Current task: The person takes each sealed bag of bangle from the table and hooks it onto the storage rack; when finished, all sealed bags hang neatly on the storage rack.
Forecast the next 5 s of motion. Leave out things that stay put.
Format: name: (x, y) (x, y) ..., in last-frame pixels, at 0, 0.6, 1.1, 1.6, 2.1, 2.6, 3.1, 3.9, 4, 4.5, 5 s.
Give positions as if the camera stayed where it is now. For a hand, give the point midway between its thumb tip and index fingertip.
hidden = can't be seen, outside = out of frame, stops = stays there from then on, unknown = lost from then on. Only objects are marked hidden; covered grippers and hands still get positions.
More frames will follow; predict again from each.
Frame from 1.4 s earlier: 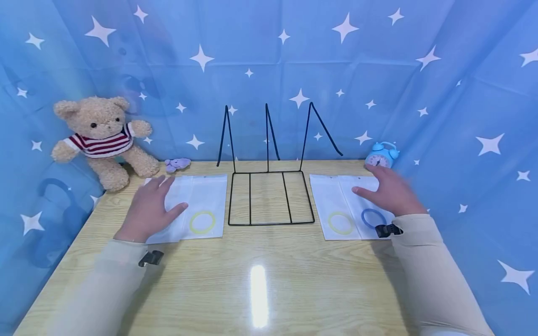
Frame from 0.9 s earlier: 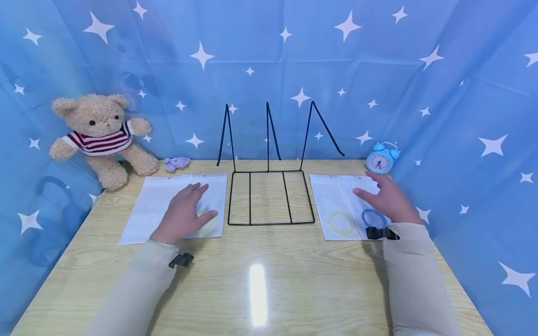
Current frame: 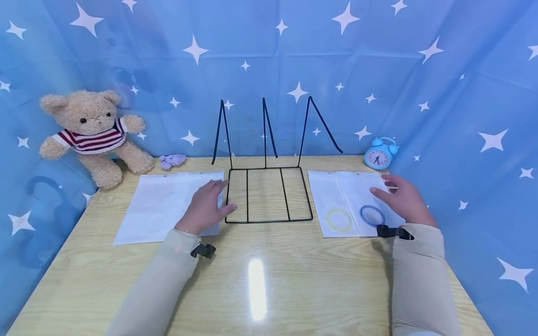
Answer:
sealed bag with blue bangle: (368, 202) (368, 202) (368, 202) (368, 202) (369, 201) (367, 201) (366, 194) (360, 181) (359, 179) (357, 178) (354, 180)
left hand: (238, 193) (239, 201) (239, 208) (238, 208) unknown
right hand: (384, 181) (392, 192) (394, 201) (397, 208) (399, 209) (396, 208) (395, 202) (388, 186) (388, 185) (387, 187) (386, 190)

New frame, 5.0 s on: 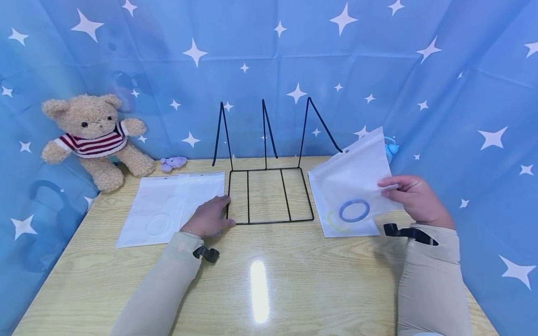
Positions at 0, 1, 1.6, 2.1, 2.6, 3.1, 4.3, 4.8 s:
sealed bag with blue bangle: (354, 180) (349, 178) (340, 170) (333, 164) (330, 165) (328, 166) (322, 144) (320, 139)
right hand: (387, 190) (383, 189) (372, 184) (365, 180) (359, 184) (354, 189) (351, 176) (350, 175)

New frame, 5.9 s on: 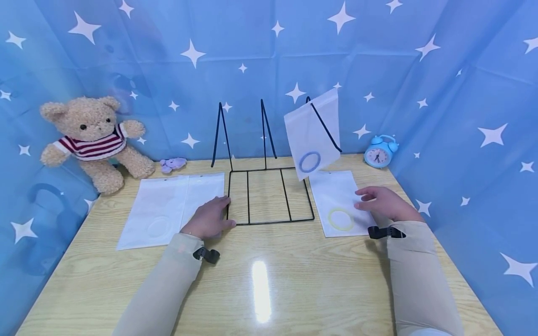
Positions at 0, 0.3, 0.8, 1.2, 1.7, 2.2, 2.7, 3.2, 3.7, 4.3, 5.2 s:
sealed bag with yellow bangle: (338, 202) (338, 202) (338, 202) (337, 202) (335, 203) (338, 200) (340, 195) (342, 190) (349, 174) (374, 157) (363, 161)
right hand: (362, 199) (364, 203) (367, 211) (366, 211) (365, 212) (366, 206) (365, 199) (364, 195) (375, 181) (393, 169) (382, 173)

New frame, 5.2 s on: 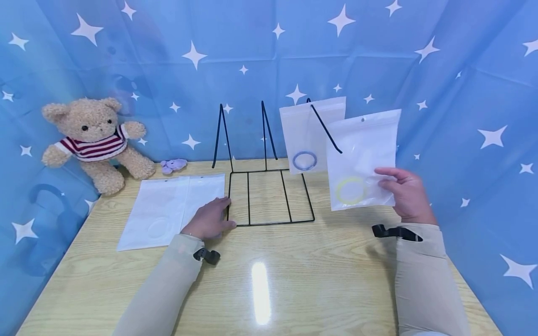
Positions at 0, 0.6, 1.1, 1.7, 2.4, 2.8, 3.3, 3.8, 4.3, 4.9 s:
sealed bag with yellow bangle: (363, 161) (352, 164) (330, 180) (312, 191) (304, 187) (302, 183) (300, 184) (297, 177) (292, 165) (285, 151)
right hand: (382, 174) (375, 176) (358, 189) (345, 199) (336, 198) (336, 196) (331, 196) (333, 192) (331, 187) (319, 188)

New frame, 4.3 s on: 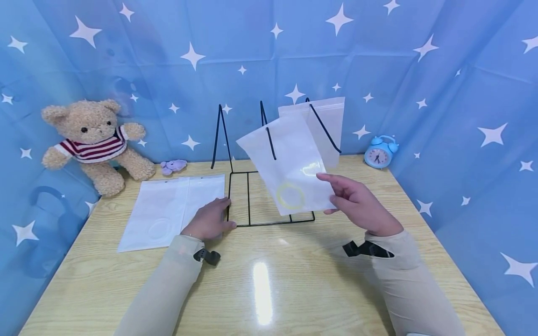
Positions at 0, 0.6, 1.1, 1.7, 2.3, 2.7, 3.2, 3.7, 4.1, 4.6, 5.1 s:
sealed bag with yellow bangle: (288, 165) (281, 151) (266, 147) stops
right hand: (330, 187) (318, 187) (317, 186) (319, 204) (317, 209) stops

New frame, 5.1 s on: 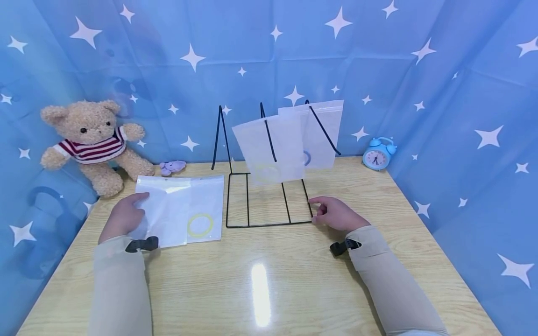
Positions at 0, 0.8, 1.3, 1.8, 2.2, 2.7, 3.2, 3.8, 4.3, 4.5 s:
sealed bag with white bangle: (161, 212) (174, 196) (182, 193) (189, 203) (194, 202) (197, 197) (199, 192) (205, 181) (210, 169) (214, 164)
left hand: (148, 202) (160, 183) (167, 183) (173, 191) (175, 191) (178, 186) (179, 182) (184, 175) (190, 173) (197, 174)

